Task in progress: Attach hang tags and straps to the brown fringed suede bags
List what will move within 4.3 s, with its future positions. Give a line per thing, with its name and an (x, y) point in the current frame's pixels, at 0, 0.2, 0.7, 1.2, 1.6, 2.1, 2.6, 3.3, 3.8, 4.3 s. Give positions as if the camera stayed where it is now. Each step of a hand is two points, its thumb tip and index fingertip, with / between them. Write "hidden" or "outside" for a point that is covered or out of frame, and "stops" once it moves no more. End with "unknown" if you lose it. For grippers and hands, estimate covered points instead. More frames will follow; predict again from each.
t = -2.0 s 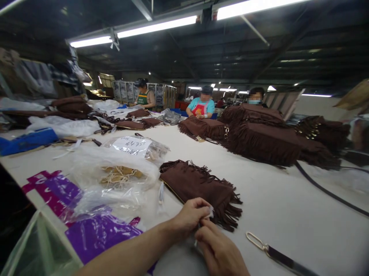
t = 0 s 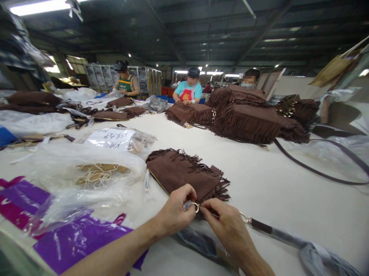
brown paper hang tag with string: (228, 259) (230, 257) (232, 256) (232, 256) (219, 267) (216, 264) (217, 259) (217, 259) (202, 242) (213, 208)
plastic-wrapped wrist strap: (197, 242) (198, 242) (197, 245) (195, 247) (191, 250) (191, 251) (193, 256) (194, 254) (190, 248) (190, 248)
left hand: (191, 207)/(195, 204) (192, 210)/(196, 205) (188, 205)/(196, 206) (188, 209)/(196, 211) (186, 198)/(189, 201) (189, 193)/(189, 197) (194, 207)/(199, 210) (194, 204)/(198, 209) (191, 201)/(190, 199) (188, 191)/(184, 194)
right hand: (202, 208)/(201, 213) (200, 209)/(201, 210) (196, 217)/(195, 208) (194, 216)/(197, 210) (200, 212)/(198, 204) (198, 207)/(194, 202) (202, 198)/(202, 204) (207, 197)/(205, 198) (216, 258)/(211, 241) (213, 202)/(217, 193)

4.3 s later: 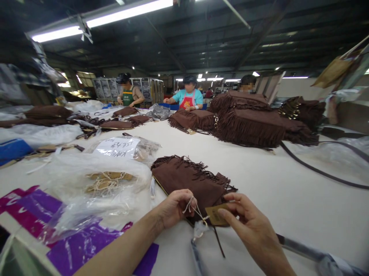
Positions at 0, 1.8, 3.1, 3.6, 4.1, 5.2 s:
brown fringed suede bag: (192, 182) hidden (199, 187) (198, 196) (186, 191) (186, 191)
plastic-wrapped wrist strap: (197, 257) hidden (259, 199) stops
left hand: (194, 198)/(190, 201) (191, 209)/(200, 181) (195, 201)/(193, 200) (173, 212)/(185, 198) (109, 217)/(119, 203) (123, 234)/(131, 203)

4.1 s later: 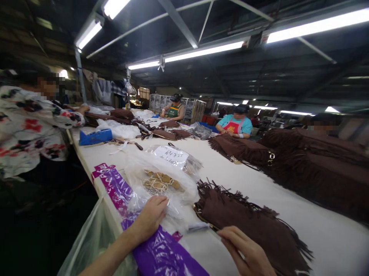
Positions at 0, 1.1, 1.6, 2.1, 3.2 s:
brown fringed suede bag: (251, 228) (251, 228) (251, 228) (251, 228) (253, 218)
left hand: (164, 214)/(171, 204) (185, 238)/(196, 212) unknown

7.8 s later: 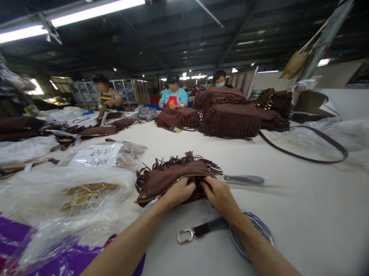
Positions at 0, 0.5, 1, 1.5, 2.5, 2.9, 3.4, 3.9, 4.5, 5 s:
coiled shoulder strap with gold clasps: (248, 232) (248, 232) (247, 233) (236, 232) (225, 232) (227, 230) (231, 226) (229, 230) (232, 224) (232, 228)
left hand: (194, 183)/(199, 184) (197, 182)/(196, 184) (185, 231)/(188, 231) (182, 215)/(184, 215) (177, 214)/(178, 205) (180, 214)/(179, 206) (180, 215)/(180, 208) (182, 215)/(180, 209) (181, 212)/(184, 207) (178, 224)/(187, 207)
right hand: (203, 183)/(199, 185) (200, 183)/(199, 189) (198, 189)/(197, 194) (201, 196)/(197, 201) (195, 201)/(191, 205) (194, 205)/(190, 207) (193, 205)/(191, 208) (193, 207)/(192, 210) (190, 205)/(190, 210) (194, 208)/(193, 214)

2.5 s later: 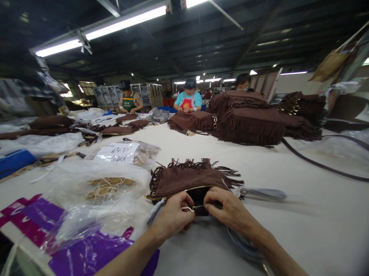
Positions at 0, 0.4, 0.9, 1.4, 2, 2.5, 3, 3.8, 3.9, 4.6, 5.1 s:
coiled shoulder strap with gold clasps: (243, 242) (247, 240) (250, 236) (249, 241) (253, 234) (252, 239) (250, 237) (237, 234) (237, 233) (232, 241) (233, 242)
left hand: (192, 215)/(193, 207) (195, 216)/(194, 208) (195, 218)/(195, 210) (197, 217)/(196, 211) (197, 214)/(199, 210) (193, 226)/(203, 210) (198, 209)/(205, 208) (188, 193)/(186, 197) (187, 190)/(183, 194) (193, 200)/(191, 203) (195, 202)/(194, 205)
right hand: (211, 205)/(206, 208) (209, 209)/(205, 211) (208, 208)/(206, 212) (209, 211)/(207, 214) (205, 208)/(205, 213) (210, 213)/(209, 219) (211, 213)/(209, 218) (207, 194)/(206, 194) (206, 194)/(205, 199) (198, 198)/(196, 199) (199, 197)/(198, 201)

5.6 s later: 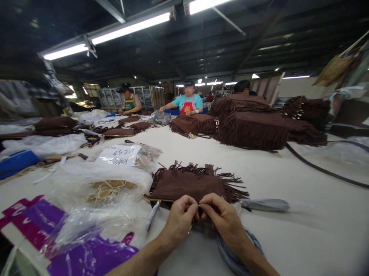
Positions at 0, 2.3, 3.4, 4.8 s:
brown fringed suede bag: (190, 186) (196, 196) (187, 199) (181, 192)
left hand: (199, 206)/(196, 210) (191, 210)/(197, 209) (157, 219)/(171, 212) (172, 196)/(174, 197)
right hand: (201, 203)/(201, 208) (200, 202)/(194, 201) (206, 217)/(202, 216) (192, 209)/(184, 204)

